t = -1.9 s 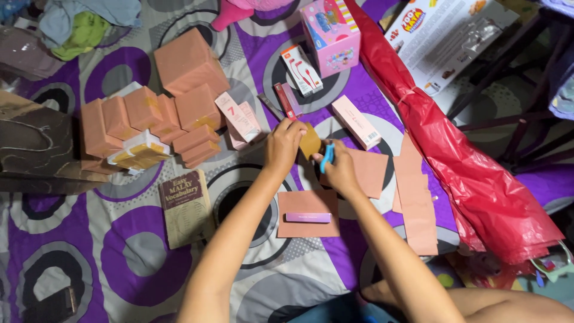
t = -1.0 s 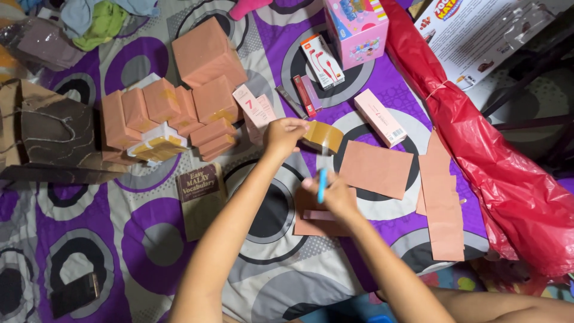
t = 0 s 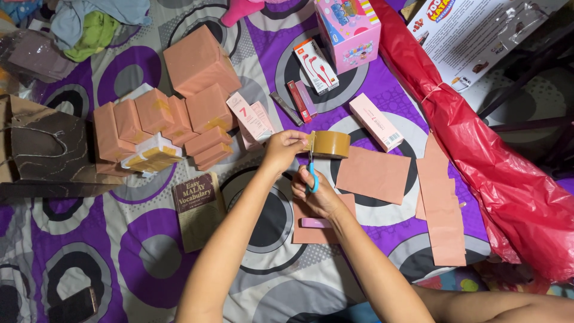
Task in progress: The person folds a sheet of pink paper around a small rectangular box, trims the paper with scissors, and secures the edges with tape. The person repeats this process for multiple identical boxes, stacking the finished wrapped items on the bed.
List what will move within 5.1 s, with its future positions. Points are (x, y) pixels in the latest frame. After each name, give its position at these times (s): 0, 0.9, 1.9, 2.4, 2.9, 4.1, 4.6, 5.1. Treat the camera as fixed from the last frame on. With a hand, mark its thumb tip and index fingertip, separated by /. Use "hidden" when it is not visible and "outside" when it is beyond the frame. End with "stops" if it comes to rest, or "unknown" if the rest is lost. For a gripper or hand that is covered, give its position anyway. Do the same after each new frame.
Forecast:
brown packing tape roll: (331, 144) (224, 198) stops
blue-handled scissors: (312, 169) (383, 203) (426, 211) (421, 213) stops
slim purple box: (317, 223) (317, 223) (317, 223) (317, 223) (327, 224) (330, 222) (324, 225) (327, 226)
left hand: (306, 143)/(306, 138) (301, 135)/(304, 134) (331, 197)/(332, 182) (328, 212)/(330, 194) (312, 234)/(318, 226) (315, 230)/(316, 225) (315, 225)/(315, 218) (305, 233)/(306, 224)
right hand: (304, 169)/(305, 179) (369, 206)/(393, 202) (417, 196)/(423, 197) (338, 208)/(343, 205) (339, 248)/(336, 240) (340, 235)/(354, 217) (342, 227)/(348, 211) (339, 231)/(339, 211)

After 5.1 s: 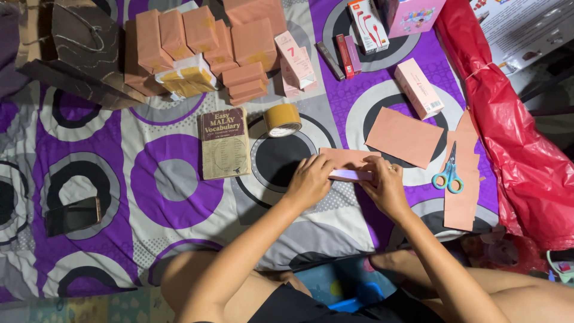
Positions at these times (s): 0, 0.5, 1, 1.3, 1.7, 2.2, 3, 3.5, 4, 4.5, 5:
slim purple box: (350, 175) (346, 177) (351, 173) (354, 174) (357, 172) (353, 171) (342, 170) (340, 168) (341, 170) (344, 170) (347, 171)
left hand: (328, 178)/(332, 168) (324, 167)/(325, 160) (335, 151)/(332, 146) (349, 187)/(345, 169) (343, 176)/(343, 171) (340, 174)/(342, 164) (342, 171)/(342, 163) (344, 171)/(343, 163) (350, 180)/(345, 160) (348, 177)/(346, 163) (349, 178)/(349, 167)
right hand: (360, 182)/(365, 161) (359, 186)/(366, 165) (367, 181)/(370, 160) (366, 180)/(369, 159) (367, 179)/(374, 154) (369, 177)/(375, 149) (361, 170)/(363, 168) (352, 176)/(358, 169) (354, 174)/(358, 167) (357, 165)/(359, 162) (361, 161)/(365, 153)

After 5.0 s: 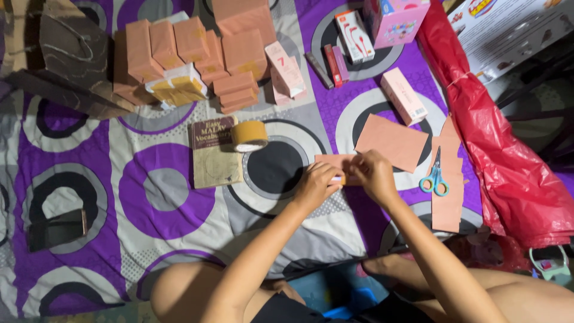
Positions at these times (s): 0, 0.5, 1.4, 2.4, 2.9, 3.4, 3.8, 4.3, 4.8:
pink wrapping paper sheet: (343, 168) (347, 167) (345, 168) (351, 169) (365, 175) (375, 198) (343, 200) (343, 174) (340, 174)
left hand: (340, 187)/(340, 175) (340, 187)/(340, 174) (340, 162)/(338, 151) (343, 176)/(342, 164) (351, 184)/(351, 172) (361, 204)/(360, 197) (340, 205)/(340, 200) (342, 174)/(342, 167) (300, 160)/(296, 152)
right hand: (351, 170)/(355, 162) (351, 190)/(350, 173) (355, 182)/(358, 172) (357, 183)/(364, 150) (370, 185)/(378, 166) (378, 206)/(383, 184) (353, 201)/(351, 195) (354, 179)/(356, 175) (356, 188)/(361, 167)

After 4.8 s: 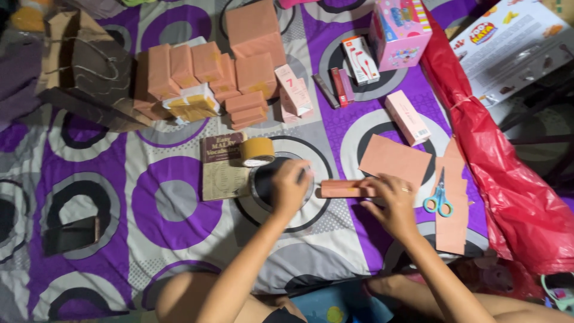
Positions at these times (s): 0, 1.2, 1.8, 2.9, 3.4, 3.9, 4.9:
brown packing tape roll: (257, 152) (298, 161) (313, 169) (317, 153) (318, 148) (322, 148) (322, 141)
blue-handled scissors: (439, 196) (451, 192) (342, 173) (328, 155) (331, 144) (306, 180) (303, 171)
left hand: (311, 173)/(308, 165) (285, 172)/(288, 147) (314, 171)/(314, 153) (307, 154)/(304, 153) (299, 149)/(296, 149) (299, 152)/(300, 148) (294, 151)/(297, 147)
right hand: (366, 202)/(371, 182) (432, 195)/(449, 198) (326, 178)/(328, 172) (318, 161)/(331, 162) (321, 152)/(329, 140) (302, 180)/(294, 193) (292, 173)/(293, 180)

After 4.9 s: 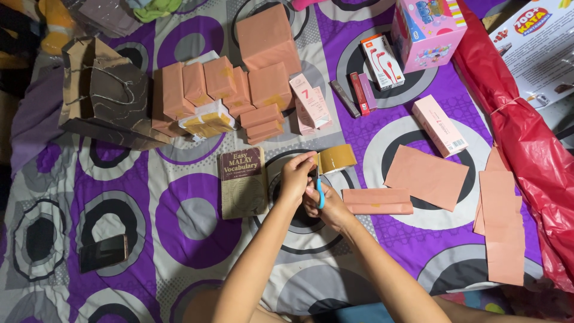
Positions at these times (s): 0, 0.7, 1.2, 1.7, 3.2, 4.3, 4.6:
brown packing tape roll: (336, 159) (285, 173) stops
blue-handled scissors: (319, 186) (311, 239) (316, 237) (322, 249) stops
left hand: (311, 161)/(315, 156) (306, 163)/(308, 153) (318, 181)/(321, 168) (355, 219)/(370, 212) (368, 190)/(364, 185) (367, 202)/(369, 199) (364, 198)/(367, 180)
right hand: (308, 187)/(310, 193) (314, 255)/(327, 226) (329, 251)/(333, 240) (374, 243)/(367, 236) (368, 238)/(367, 216) (389, 203)/(389, 179) (376, 238)/(374, 208)

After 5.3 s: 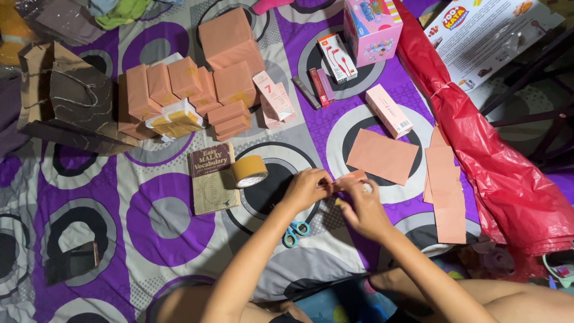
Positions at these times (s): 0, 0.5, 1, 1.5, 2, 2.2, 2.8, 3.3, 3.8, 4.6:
pink wrapping paper sheet: (343, 182) (346, 191) (379, 191) (382, 195) (375, 206) (374, 201) (376, 202) (375, 205) (377, 210) (367, 217)
left hand: (330, 191)/(328, 185) (333, 195)/(331, 188) (365, 201)/(362, 200) (369, 209)/(369, 207) (368, 217)/(368, 215) (361, 215)/(362, 212) (358, 217)/(363, 204) (353, 213)/(357, 205) (362, 228)/(355, 203) (357, 236)/(346, 211)
right hand: (342, 203)/(342, 180) (360, 210)/(361, 179) (381, 196)/(385, 194) (385, 202)/(387, 201) (379, 214)/(371, 196) (372, 227)/(366, 201) (372, 220)/(370, 201) (370, 232)/(371, 216) (399, 202)/(392, 195) (393, 209)/(388, 207)

